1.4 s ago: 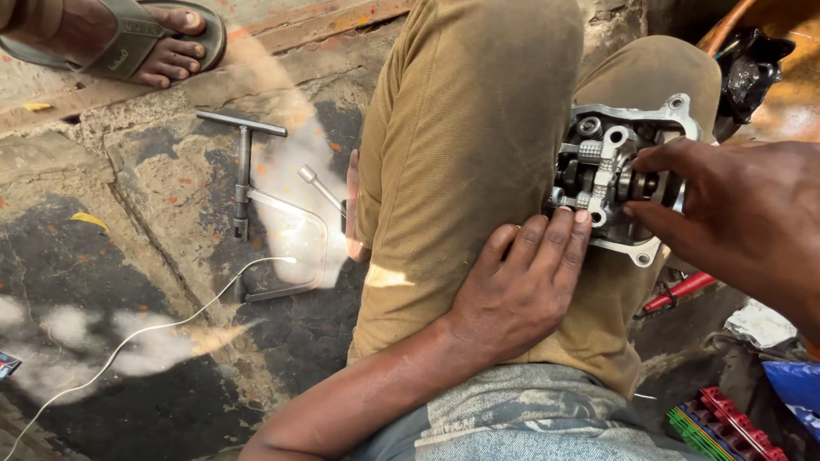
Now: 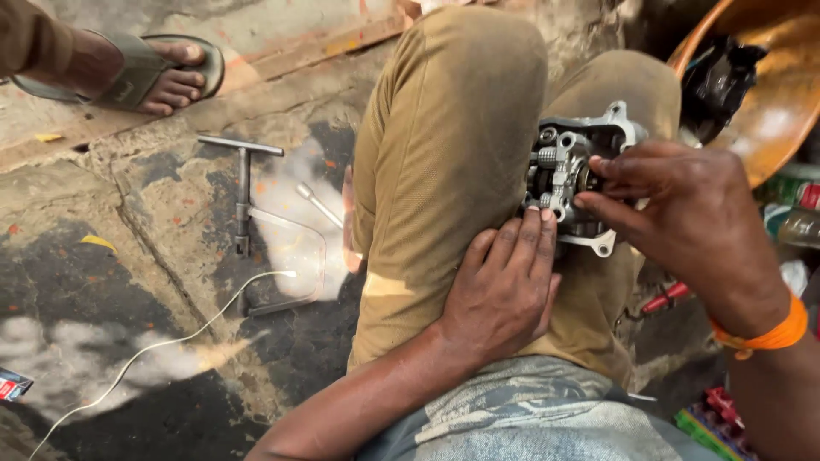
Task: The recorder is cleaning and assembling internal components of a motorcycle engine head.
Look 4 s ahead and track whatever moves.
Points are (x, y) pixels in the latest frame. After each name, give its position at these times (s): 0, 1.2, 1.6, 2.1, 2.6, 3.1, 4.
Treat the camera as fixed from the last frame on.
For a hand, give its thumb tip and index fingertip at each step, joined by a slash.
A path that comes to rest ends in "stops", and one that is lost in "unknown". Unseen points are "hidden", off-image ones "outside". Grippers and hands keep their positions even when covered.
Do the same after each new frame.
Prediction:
aluminium engine cylinder head: (579, 177) (629, 208) (627, 210) (579, 219) (563, 218) (568, 219) (617, 232)
steel camshaft with bearing: (586, 179) (662, 217) (660, 225) (603, 234) (625, 239) (606, 237) (636, 251)
left hand: (554, 276)/(547, 210) (574, 171)/(537, 122) (606, 193)/(567, 167) (568, 159)/(566, 161) (561, 155)/(557, 167) (572, 161)/(560, 157) (601, 192)/(563, 131)
right hand: (587, 192)/(599, 166) (674, 265)/(686, 253) (690, 278)/(686, 265) (650, 286)/(686, 252) (617, 274)/(642, 231) (603, 272)/(620, 224) (623, 292)/(638, 287)

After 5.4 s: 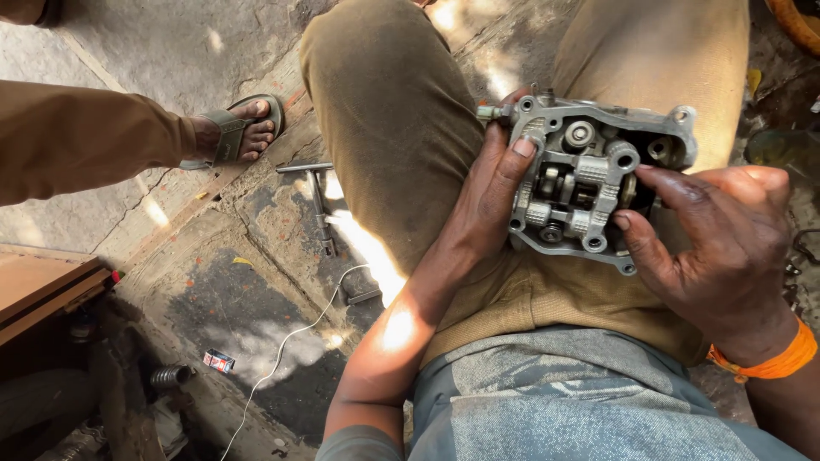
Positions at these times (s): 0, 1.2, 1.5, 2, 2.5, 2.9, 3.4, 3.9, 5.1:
aluminium engine cylinder head: (594, 179) (596, 167) (596, 173) (595, 171) (601, 165) (607, 163) (599, 168) (553, 167) (733, 253)
steel camshaft with bearing: (627, 191) (623, 175) (621, 176) (613, 176) (624, 175) (627, 178) (605, 170) hidden hidden
left hand: (525, 143)/(524, 91) (519, 122)/(540, 110) (520, 127)/(538, 121) (520, 125)/(539, 108) (526, 121)/(543, 91) (526, 120)/(550, 94) (521, 133)/(532, 113) (563, 237)/(504, 164) (582, 249)/(585, 196)
right hand: (618, 223)/(646, 177) (616, 206)/(641, 165) (612, 200)/(644, 166) (674, 203)/(688, 184) (619, 204)/(642, 160) (617, 219)/(651, 160) (621, 241)/(649, 195) (584, 234)/(613, 183) (649, 265)/(691, 256)

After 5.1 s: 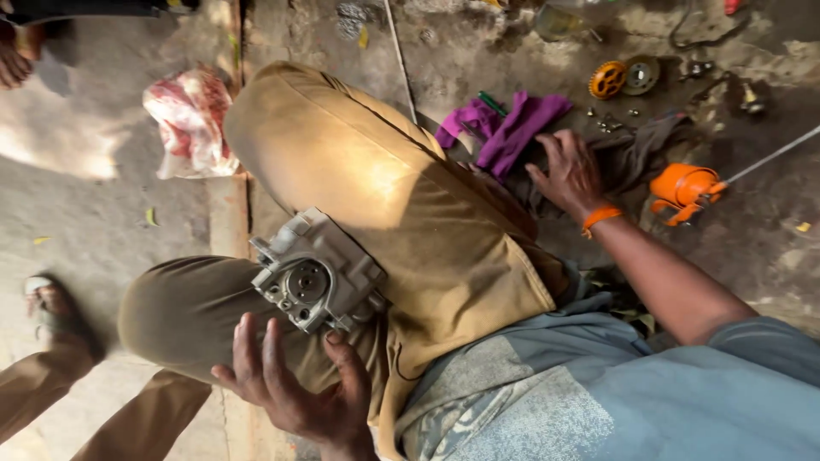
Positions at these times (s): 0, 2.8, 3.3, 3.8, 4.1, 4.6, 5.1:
aluminium engine cylinder head: (320, 273) (320, 273) (320, 273) (320, 273) (320, 273) (295, 283) (330, 250)
steel camshaft with bearing: hidden hidden hidden (277, 300) (277, 300) (291, 291) (327, 262)
long steel socket extension bar: hidden hidden hidden (237, 356) (459, 263) (397, 222) (379, 233)
left hand: (325, 334)/(273, 320) (383, 252)/(390, 259) (376, 293)/(377, 283) (285, 392)/(274, 386) (439, 326)/(402, 304) (285, 312)/(254, 304) (307, 251)/(269, 240)
right hand: (524, 171)/(540, 134) (493, 143)/(469, 139) (524, 115)/(511, 107) (397, 160)/(393, 156) (472, 254)/(473, 247) (408, 219)/(388, 198) (382, 247)/(366, 224)

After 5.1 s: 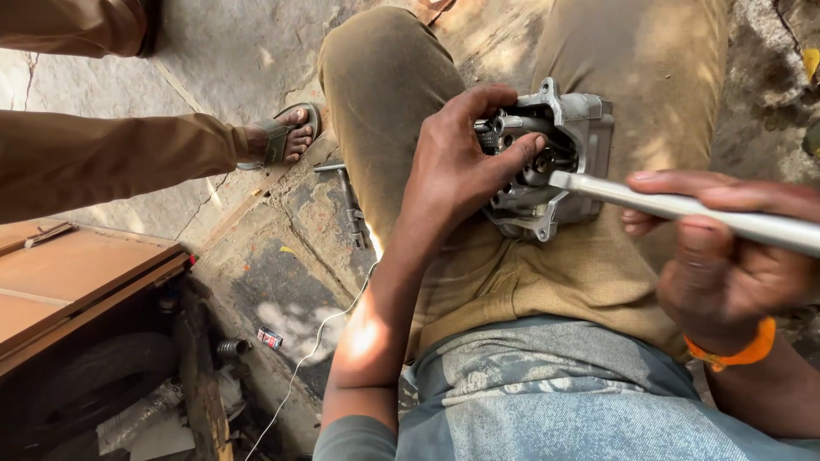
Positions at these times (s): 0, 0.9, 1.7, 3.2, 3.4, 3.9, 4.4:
steel camshaft with bearing: (538, 166) (542, 159) (538, 157) (527, 155) (529, 150) (538, 149) (534, 159)
long steel socket extension bar: (692, 210) (711, 189) (719, 185) (711, 186) (696, 176) (697, 185) (704, 200)
left hand: (538, 141)/(508, 95) (538, 119)/(511, 93) (517, 124)/(507, 105) (530, 154)/(512, 105) (526, 145)/(510, 106) (526, 142)/(514, 106) (523, 153)/(508, 109)
right hand: (677, 222)/(687, 192) (674, 195)/(688, 168) (763, 216)/(770, 176) (700, 181)/(722, 160) (639, 177)/(655, 156) (686, 195)/(701, 170) (725, 214)/(726, 182)

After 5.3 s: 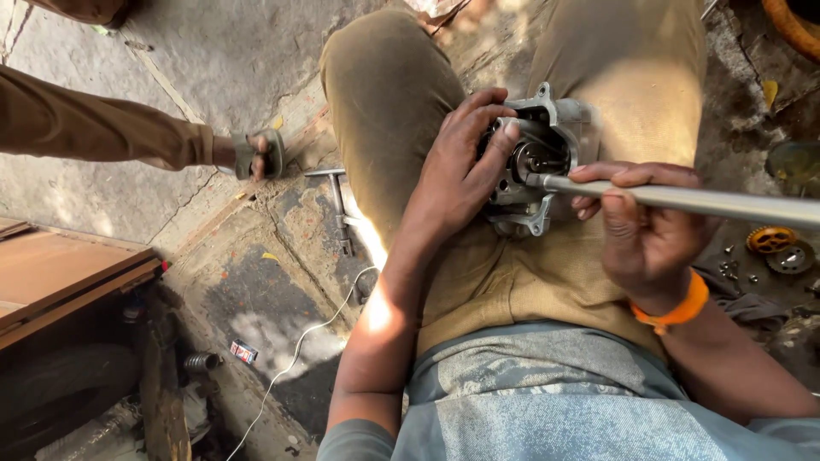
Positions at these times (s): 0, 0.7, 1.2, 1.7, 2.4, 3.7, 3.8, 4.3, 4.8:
aluminium engine cylinder head: (536, 160) (541, 162) (543, 161) (526, 160) (514, 165) (533, 164) (540, 166) stops
steel camshaft with bearing: (532, 161) (530, 163) (537, 165) (530, 163) (531, 164) (566, 168) (574, 169) (569, 170) (565, 171)
left hand: (513, 130)/(510, 114) (510, 132)/(512, 114) (528, 133)/(512, 114) (536, 228)/(484, 180) (533, 237)/(496, 178) (552, 244)/(544, 198) (556, 244)/(544, 195) (557, 243)/(538, 196) (556, 247)/(529, 185)
right hand: (627, 199)/(634, 179) (663, 180)/(670, 160) (643, 191)/(649, 176) unknown

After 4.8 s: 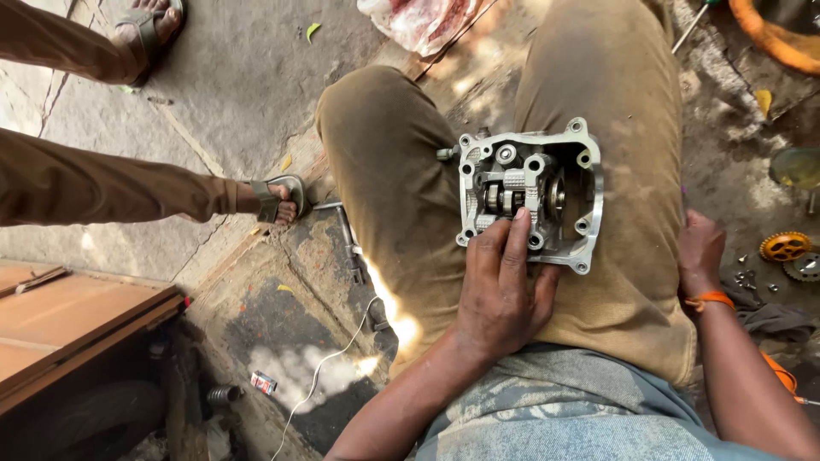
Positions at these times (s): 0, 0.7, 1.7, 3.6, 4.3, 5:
aluminium engine cylinder head: (530, 195) (536, 186) (524, 182) (545, 186) (530, 174) (529, 165)
steel camshaft with bearing: (556, 195) (534, 190) (524, 183) hidden (530, 172) (529, 164)
long steel socket extension bar: hidden (707, 185) (663, 172) (648, 150) (714, 158) (700, 132)
left hand: (552, 268)/(522, 210) (531, 226)/(483, 173) (528, 206)/(480, 156) (526, 182)/(492, 167) (529, 194)/(482, 147) (525, 188)/(481, 143)
right hand: (692, 219)/(692, 233) (775, 194)/(731, 184) (633, 167)/(659, 147) (721, 112)/(668, 124) (718, 148)/(733, 126) (659, 124)/(678, 119)

